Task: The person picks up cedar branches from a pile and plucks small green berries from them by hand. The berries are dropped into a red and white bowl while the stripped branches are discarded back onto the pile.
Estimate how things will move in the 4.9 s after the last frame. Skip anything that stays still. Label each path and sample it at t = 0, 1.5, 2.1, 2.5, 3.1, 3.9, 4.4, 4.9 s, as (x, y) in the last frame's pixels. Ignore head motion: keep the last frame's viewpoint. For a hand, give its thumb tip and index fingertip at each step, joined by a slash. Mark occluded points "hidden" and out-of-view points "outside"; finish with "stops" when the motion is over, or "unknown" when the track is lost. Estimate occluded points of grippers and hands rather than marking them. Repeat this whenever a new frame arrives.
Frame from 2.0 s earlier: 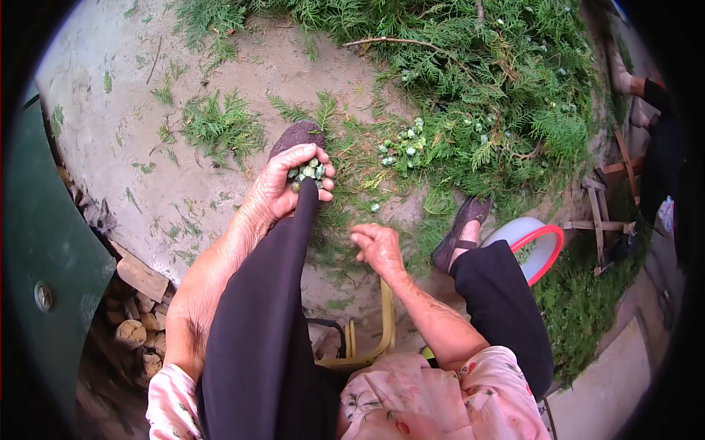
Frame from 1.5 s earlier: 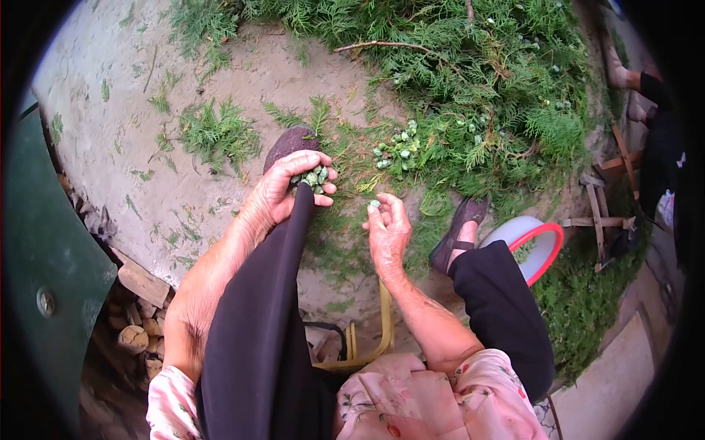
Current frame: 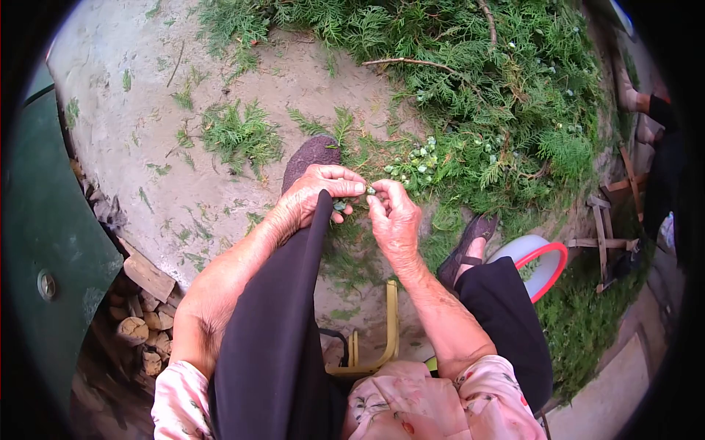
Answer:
handful of green berries: (340, 206) (326, 157) (589, 340) hidden hidden hidden hidden hidden
left hand: (364, 187)/(361, 186) (327, 128)/(334, 128) (629, 351)/(638, 328) unknown
right hand: (371, 201)/(376, 187) (381, 192)/(378, 178) (636, 277)/(629, 197) unknown

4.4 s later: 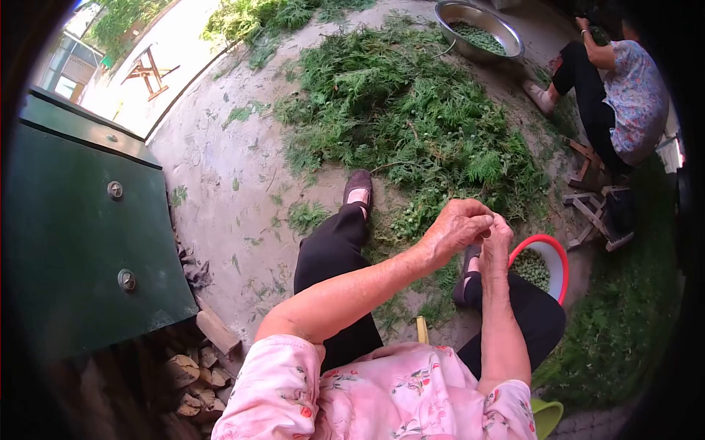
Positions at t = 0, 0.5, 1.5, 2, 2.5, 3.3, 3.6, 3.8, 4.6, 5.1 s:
bunch of cedar branches: (314, 145) (314, 145) (314, 145) (350, 141) (405, 146) (431, 146) (489, 156) (473, 165) stops
left hand: (493, 218)/(492, 221) (492, 213)/(492, 213) (321, 163)/(303, 135) (366, 159)/(359, 148) (416, 154)/(408, 148) (407, 148)/(408, 138) (457, 132)/(460, 116) (470, 130)/(472, 97) (473, 270)/(478, 260) (465, 270)/(462, 260)
right hand: (483, 214)/(480, 210) (441, 233)/(443, 228) (428, 281)/(431, 277) (426, 276)/(427, 274) (431, 271)/(432, 269) (428, 282)/(428, 279) (427, 269)/(428, 267) (428, 266)/(429, 264) (403, 227)/(403, 208) (423, 237)/(419, 230)

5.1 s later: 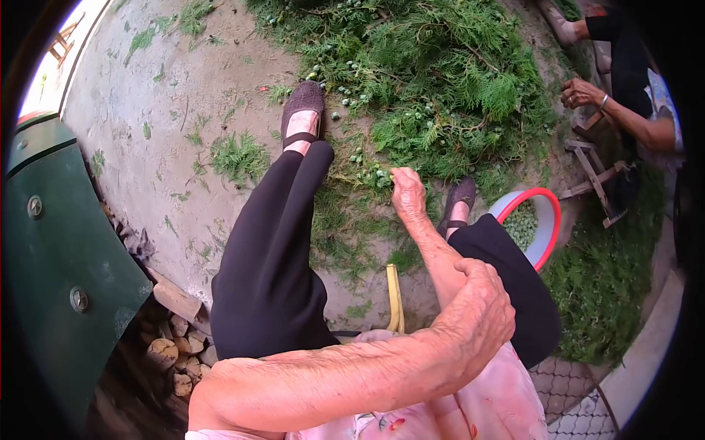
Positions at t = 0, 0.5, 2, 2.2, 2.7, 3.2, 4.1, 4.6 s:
small handful of green berries: hidden hidden hidden hidden (358, 151) (359, 137) (335, 116) (338, 113)
left hand: (471, 316)/(469, 296) (475, 321)/(473, 300) (487, 309)/(483, 286) (479, 315)/(475, 290) (444, 319)/(461, 287) (430, 316)/(450, 285) (415, 310)/(435, 277) (407, 280)/(428, 246)
right hand: (398, 181)/(392, 170) (360, 215)/(356, 198) (361, 189)/(359, 186) (341, 210)/(337, 202) (358, 152)/(359, 143) (365, 129)/(358, 126) (338, 118)/(339, 108) (342, 94)/(346, 96)

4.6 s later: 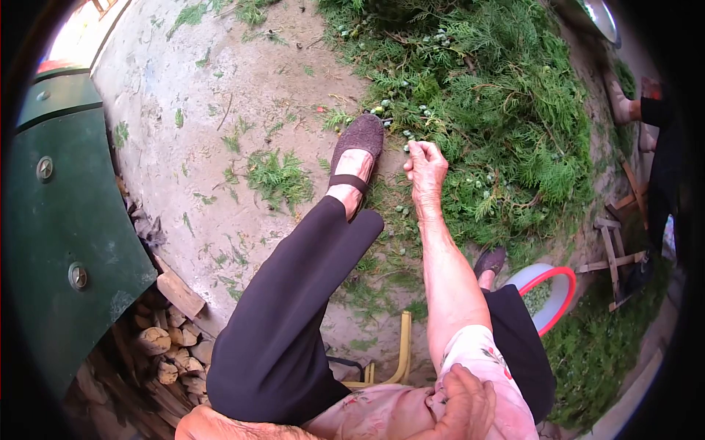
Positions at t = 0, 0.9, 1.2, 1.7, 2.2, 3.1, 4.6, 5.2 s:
small handful of green berries: (399, 160) (408, 157) (408, 166) (434, 183) (461, 203) (435, 233) (413, 257) hidden
left hand: (453, 386)/(480, 367) (461, 412)/(489, 376) (461, 404)/(486, 366) (461, 405)/(480, 367) (466, 423)/(487, 386) (484, 399)/(493, 383) (475, 412)/(500, 389) (475, 421)/(484, 391)
right hand: (410, 143)/(412, 145) (407, 157)/(411, 151) (403, 167)/(406, 164) (411, 149)/(420, 143) (464, 204)/(465, 196) (433, 243)/(440, 227) (409, 256)/(412, 253) (527, 278)/(538, 279)

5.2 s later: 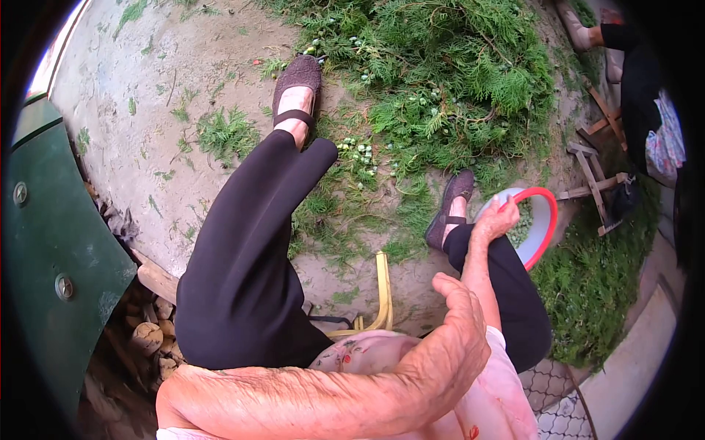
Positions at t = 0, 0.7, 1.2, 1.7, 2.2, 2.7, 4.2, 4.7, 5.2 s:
clump of cedar sprigs and berries: (357, 155) (357, 155) (357, 155) (357, 155) (357, 155) (354, 129) (660, 215) (654, 294) (652, 234)
left hand: (459, 347)/(462, 306) (454, 324)/(471, 278) (445, 294)/(462, 247) (401, 167)/(410, 129) (355, 87)/(354, 65) (343, 76)/(341, 58) (651, 117)/(634, 103) (643, 149)/(652, 177) (639, 90)/(662, 130)
right hand: (499, 197)/(512, 196) (374, 187)/(374, 182) (382, 178)/(390, 169) (366, 177)/(385, 154) (350, 173)/(357, 138) (349, 146)/(338, 132) (663, 196)/(646, 148) unknown

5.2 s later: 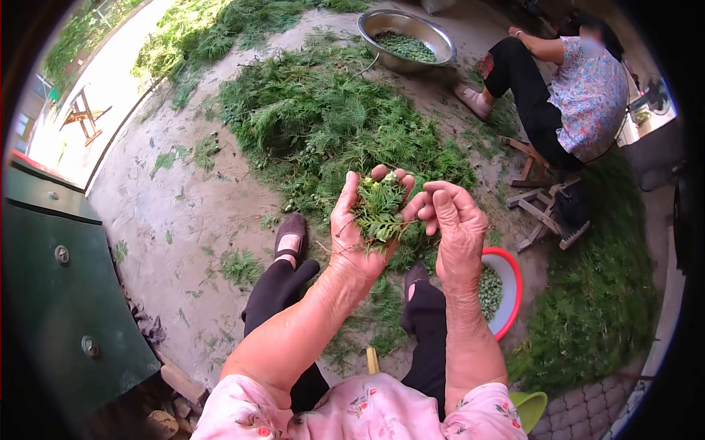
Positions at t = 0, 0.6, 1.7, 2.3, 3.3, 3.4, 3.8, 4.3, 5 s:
clump of cedar sprigs and berries: (380, 209) (378, 204) (388, 210) (395, 217) (401, 225) (402, 229) (406, 237) (404, 242) (400, 241)
left hand: (351, 173)/(382, 169) (350, 170)/(383, 163) (364, 175)/(399, 167) (378, 180)/(412, 174) (378, 184)/(411, 183) (387, 187)/(414, 189) (411, 207)/(422, 209) (418, 214)/(423, 215) (402, 203)/(417, 213)
right hand: (447, 191)/(434, 184) (407, 240)/(408, 217) (413, 225)/(419, 206) (413, 224)/(421, 203) (446, 205)/(442, 206) (450, 203)/(446, 205) (443, 204)/(439, 206) (430, 215)/(431, 213) (426, 215)/(425, 206)

